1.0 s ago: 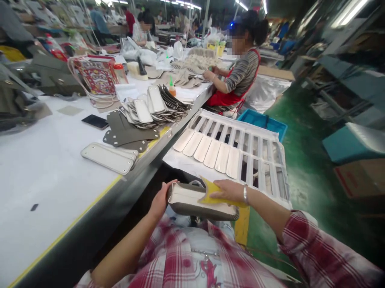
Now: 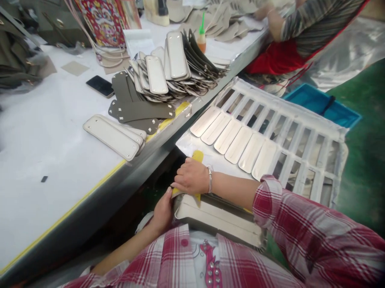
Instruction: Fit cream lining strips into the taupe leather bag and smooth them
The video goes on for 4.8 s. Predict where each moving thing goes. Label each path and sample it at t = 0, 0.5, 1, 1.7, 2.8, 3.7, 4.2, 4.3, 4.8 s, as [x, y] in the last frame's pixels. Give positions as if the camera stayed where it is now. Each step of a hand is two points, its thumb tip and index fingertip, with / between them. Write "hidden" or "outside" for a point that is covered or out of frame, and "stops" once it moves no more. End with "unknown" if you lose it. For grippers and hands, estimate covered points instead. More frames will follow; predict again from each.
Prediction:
yellow plastic scraper: [194, 174] [208, 190] [229, 206] [206, 285] [178, 231] [175, 229] [234, 252] [306, 286] outside
taupe leather bag: [218, 220] [215, 218] [212, 206] [219, 195] [216, 204] [205, 200] [202, 196] [203, 197] [213, 196]
right hand: [171, 187]/[181, 182] [187, 185]/[193, 186] [214, 191]/[221, 197] [207, 262]/[209, 263] [185, 233]/[177, 228] [189, 227]/[181, 227] [259, 259]/[249, 258] [320, 284]/[308, 276] [339, 282]/[332, 266]

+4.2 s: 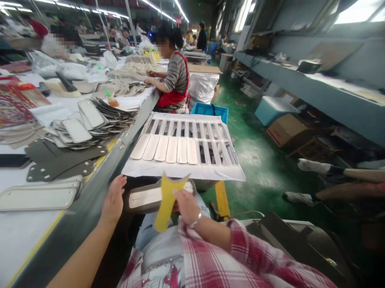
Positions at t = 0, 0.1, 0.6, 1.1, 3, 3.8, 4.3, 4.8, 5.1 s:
yellow plastic scraper: [167, 200] [190, 184] [204, 188] [166, 182] hidden hidden outside stops
taupe leather bag: [158, 197] [159, 197] [170, 193] [165, 194] [161, 191] [161, 191] [161, 191] hidden hidden
taupe leather base panel with studs: hidden hidden hidden hidden [154, 205] [160, 193] [158, 189] [156, 190] [154, 192]
left hand: [117, 185]/[122, 177] [102, 193]/[113, 186] [122, 194]/[129, 189] [121, 198]/[125, 191] [122, 212]/[123, 207] unknown
right hand: [172, 189]/[171, 195] [197, 179]/[195, 181] [206, 175]/[206, 172] [163, 178]/[167, 181] [191, 195]/[188, 201] [191, 184]/[198, 190] [185, 182]/[195, 188] [182, 183]/[192, 189] [186, 183]/[194, 189]

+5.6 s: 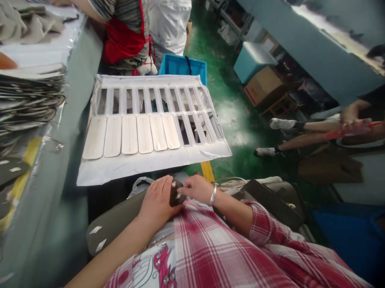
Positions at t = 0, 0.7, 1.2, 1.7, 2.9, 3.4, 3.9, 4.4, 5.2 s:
taupe leather base panel with studs: [134, 214] [139, 212] [136, 214] [124, 223] [126, 220] [125, 223] [133, 219] [136, 215] [132, 216]
left hand: [180, 204]/[174, 179] [182, 197]/[175, 180] [175, 204]/[168, 186] [50, 251]/[57, 246] [82, 244]/[75, 248] [90, 238]/[76, 220] [166, 212]/[159, 188] [169, 212]/[160, 187] [143, 218]/[138, 195]
right hand: [179, 191]/[187, 195] [181, 190]/[190, 192] [176, 190]/[185, 188] [139, 214]/[142, 185] [99, 261]/[88, 222] [165, 190]/[163, 167] [173, 214]/[161, 184] [174, 195]/[167, 182] [135, 204]/[143, 184]

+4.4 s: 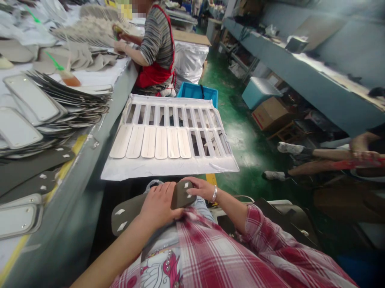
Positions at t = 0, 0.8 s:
left hand: [181, 208]/[176, 185] [159, 210]/[156, 189]
right hand: [187, 192]/[181, 182] [156, 195]/[161, 181]

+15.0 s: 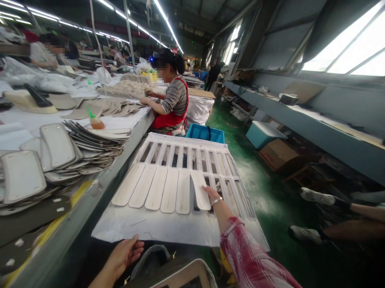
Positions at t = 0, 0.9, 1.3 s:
cream lining strip: [200, 190] [176, 244] outside
left hand: [142, 235]/[139, 240] outside/[175, 240] unknown

